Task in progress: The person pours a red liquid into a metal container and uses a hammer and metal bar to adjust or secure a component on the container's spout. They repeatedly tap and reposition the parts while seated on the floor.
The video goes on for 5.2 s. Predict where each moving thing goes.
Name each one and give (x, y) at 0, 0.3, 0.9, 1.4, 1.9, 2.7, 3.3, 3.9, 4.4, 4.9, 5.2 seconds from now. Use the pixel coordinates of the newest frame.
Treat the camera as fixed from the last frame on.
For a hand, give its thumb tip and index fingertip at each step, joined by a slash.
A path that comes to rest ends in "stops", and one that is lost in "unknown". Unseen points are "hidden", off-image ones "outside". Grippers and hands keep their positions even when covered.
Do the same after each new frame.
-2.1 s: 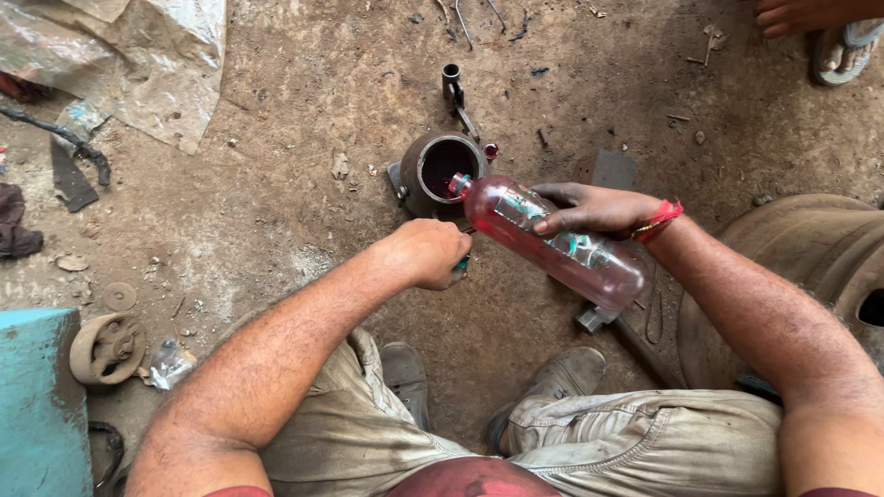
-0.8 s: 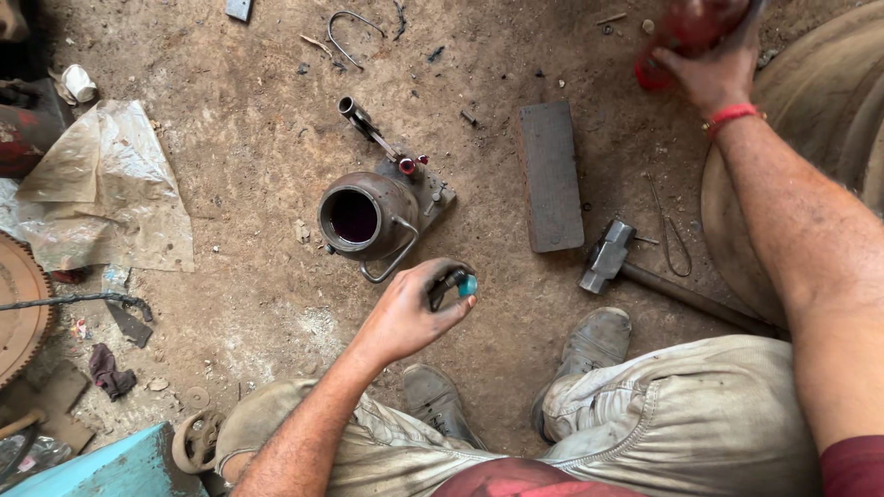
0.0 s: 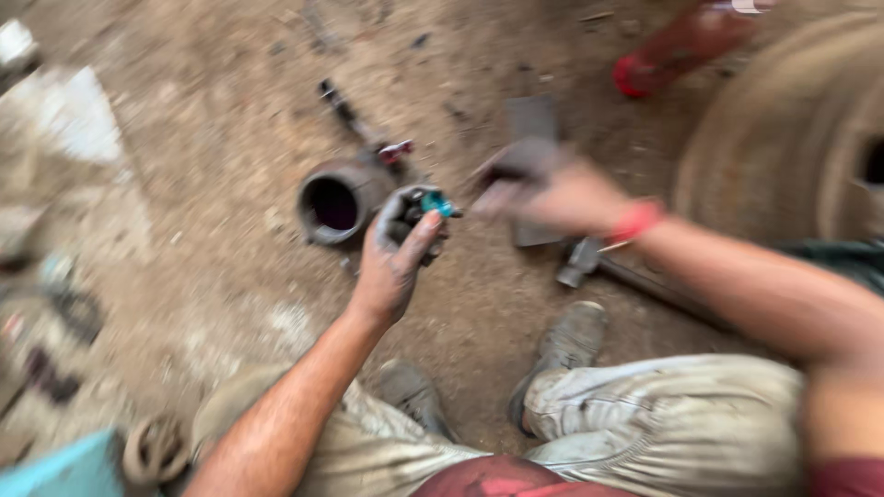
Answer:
teal bottle cap: (437, 206) (449, 208) (484, 176) (544, 141) (541, 168) stops
jack pump lever with tube socket: (348, 115) (348, 115) (348, 115) (348, 115) (348, 115) (350, 88) (349, 95) (349, 98) (361, 98) stops
left hand: (437, 216)/(435, 196) (451, 202)/(461, 204) (454, 195)/(466, 198) (458, 231)/(479, 235) (412, 176)/(405, 167) (380, 144)/(375, 140) (387, 148)/(393, 140) (390, 155)/(390, 144) (405, 158)/(401, 153) (399, 153)/(397, 156) (400, 151)/(403, 150)
right hand: (492, 209)/(491, 178) (499, 236)/(494, 179) (482, 196)/(471, 162) (541, 150)/(543, 132) (533, 159)/(536, 141) (520, 177)/(514, 162) (414, 156)/(423, 158) (404, 155)/(417, 159) (407, 156)/(414, 158) (441, 133)/(448, 130) (455, 130)/(462, 129)

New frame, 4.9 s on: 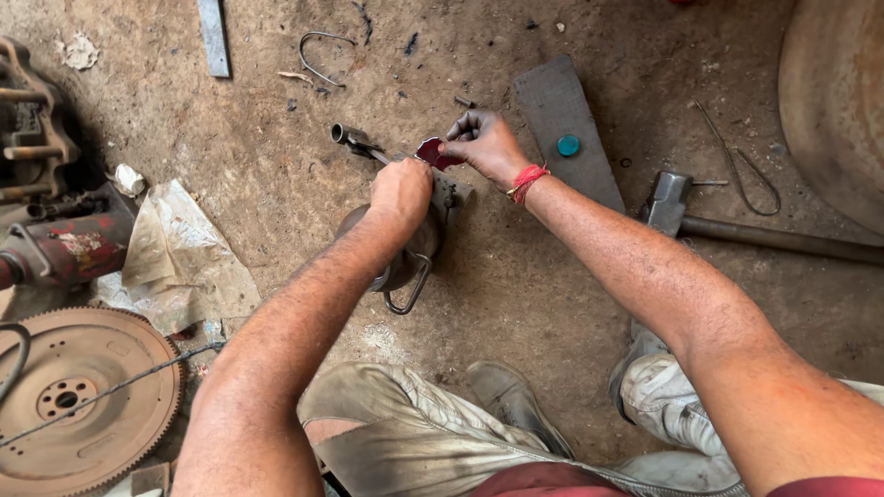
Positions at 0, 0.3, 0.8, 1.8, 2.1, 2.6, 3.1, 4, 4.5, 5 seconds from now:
jack pump lever with tube socket: (359, 144) (356, 147) (357, 151) (359, 147) (356, 150) (357, 140) (355, 140) (365, 140) (341, 149) (345, 134)
left hand: (411, 187)/(412, 189) (411, 185)/(415, 180) (406, 190)/(410, 190) (389, 194)/(382, 195) (390, 180)/(379, 200) (401, 174)/(388, 176) (426, 140)/(418, 155) (382, 192)/(382, 186) (365, 201)/(366, 198) (371, 194)/(376, 191)
right hand: (443, 150)/(450, 142) (454, 142)/(462, 136) (454, 131)/(463, 123) (434, 154)/(439, 143) (422, 156)/(426, 144) (418, 157)/(422, 147) (426, 97)/(429, 95) (632, 220)/(642, 201) (614, 226)/(620, 197) (610, 242)/(614, 218)

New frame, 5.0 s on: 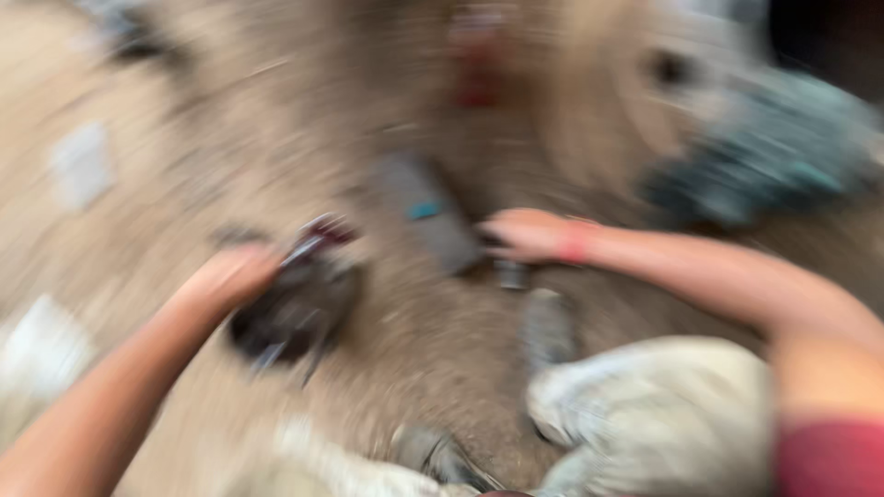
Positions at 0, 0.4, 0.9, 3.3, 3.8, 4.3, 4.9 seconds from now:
small flat metal bar: (80, 166) (80, 166) (80, 166) hidden (213, 215) (227, 227) (249, 241)
jack pump lever with tube socket: (242, 237) (255, 211) stops
left hand: (274, 274)/(278, 272) (234, 271)/(236, 264) (235, 276)/(266, 271) (188, 283)/(188, 283) (176, 288)/(198, 282) (183, 285)/(205, 280) (189, 280)/(215, 277)
right hand: (486, 255)/(484, 240) (500, 224)/(498, 208) (446, 244)/(444, 220) unknown

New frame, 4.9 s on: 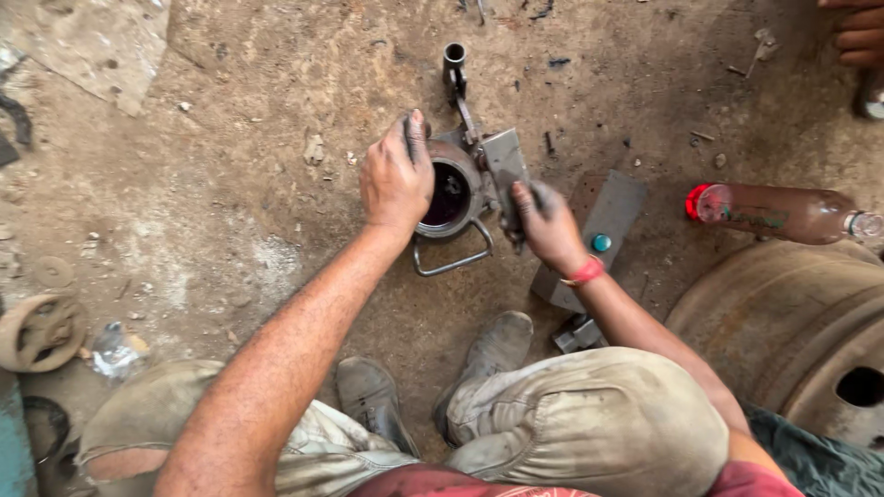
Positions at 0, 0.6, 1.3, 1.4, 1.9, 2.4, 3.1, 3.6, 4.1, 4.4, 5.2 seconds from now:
small flat metal bar: (508, 182) (511, 183) (527, 176) (527, 175) (521, 173) (531, 179) (536, 181) (511, 165) (534, 174) (528, 177) (509, 182)

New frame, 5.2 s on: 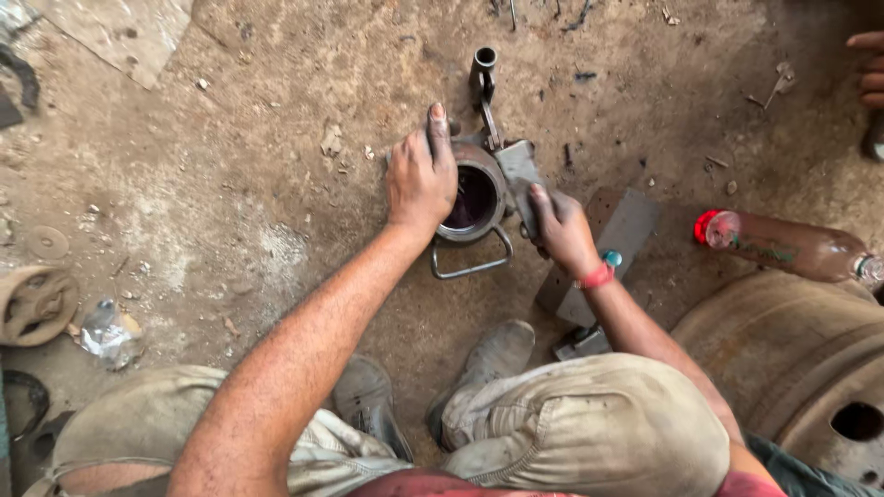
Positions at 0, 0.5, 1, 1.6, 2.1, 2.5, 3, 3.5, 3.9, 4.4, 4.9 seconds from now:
plastic bottle of red liquid: (787, 246) (787, 246) (787, 246) (787, 246) (787, 246) (787, 246) (787, 246) (787, 246) (756, 244) (721, 197) (703, 154)
small flat metal bar: (524, 188) (562, 190) (510, 282) (476, 269) (488, 274) stops
left hand: (442, 123)/(438, 129) (439, 112)/(449, 133) (453, 100)/(462, 124) (450, 95)/(459, 118) (441, 92)/(451, 115) (374, 93)/(392, 89) (356, 145)/(339, 137) (383, 114)/(383, 97) (364, 152)/(361, 135) (383, 178)/(380, 160) (412, 200)/(404, 184)
right hand: (537, 185)/(530, 216) (572, 191)/(553, 219) (496, 298)/(498, 298) (466, 289)/(472, 287) (486, 272)/(496, 269) (535, 260)/(545, 258) (527, 264)/(538, 261) (574, 255)/(582, 251) (736, 237)/(773, 244) (665, 221)/(708, 179) (624, 183)/(599, 134)

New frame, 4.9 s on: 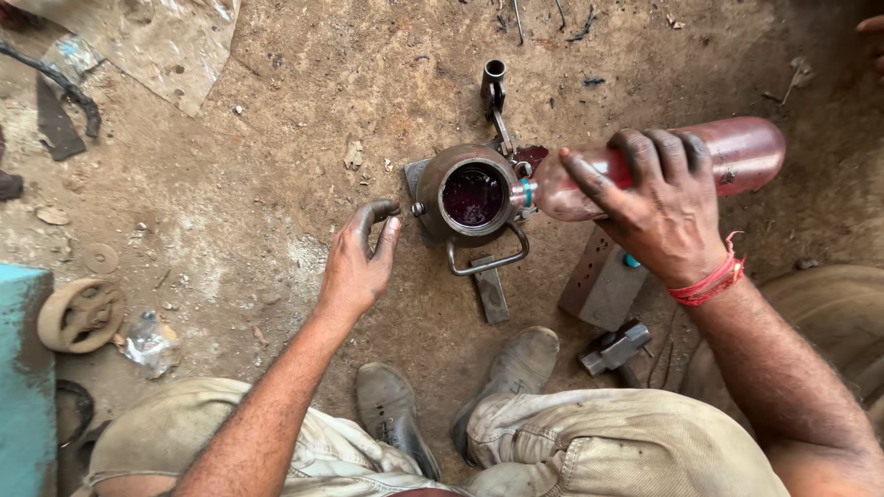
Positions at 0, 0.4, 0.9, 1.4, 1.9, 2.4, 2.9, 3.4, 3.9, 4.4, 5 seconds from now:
plastic bottle of red liquid: (656, 168) (646, 156) (602, 188) (750, 196) (710, 221) (726, 207) (737, 254) (729, 268) (733, 255) (753, 262) (736, 276)
teal bottle cap: (631, 260) (631, 260) (631, 260) (631, 260) (631, 260) (631, 260) (631, 260) (631, 260) (615, 275) (857, 331) (810, 290)
jack pump lever with tube socket: (496, 102) (496, 102) (496, 102) (496, 102) (496, 102) (496, 102) (491, 105) (500, 108) (526, 104) stops
left hand: (398, 225)/(392, 210) (401, 226)/(395, 210) (397, 225)/(391, 209) (382, 211)/(379, 197) (391, 126)/(390, 113) (424, 98)/(419, 87) (451, 79)/(486, 66) (464, 75)/(495, 64) (610, 222)/(635, 205) (733, 296)/(791, 232) (729, 300)/(787, 262)
right hand: (603, 200)/(566, 154) (602, 185)/(546, 155) (573, 225)/(564, 156) (721, 217)/(816, 194) (720, 225)/(721, 210) (666, 226)/(759, 203) (700, 270)/(762, 267) (705, 283)/(763, 292) (598, 292)/(614, 271) (786, 333)/(825, 315) (785, 312)/(803, 294)

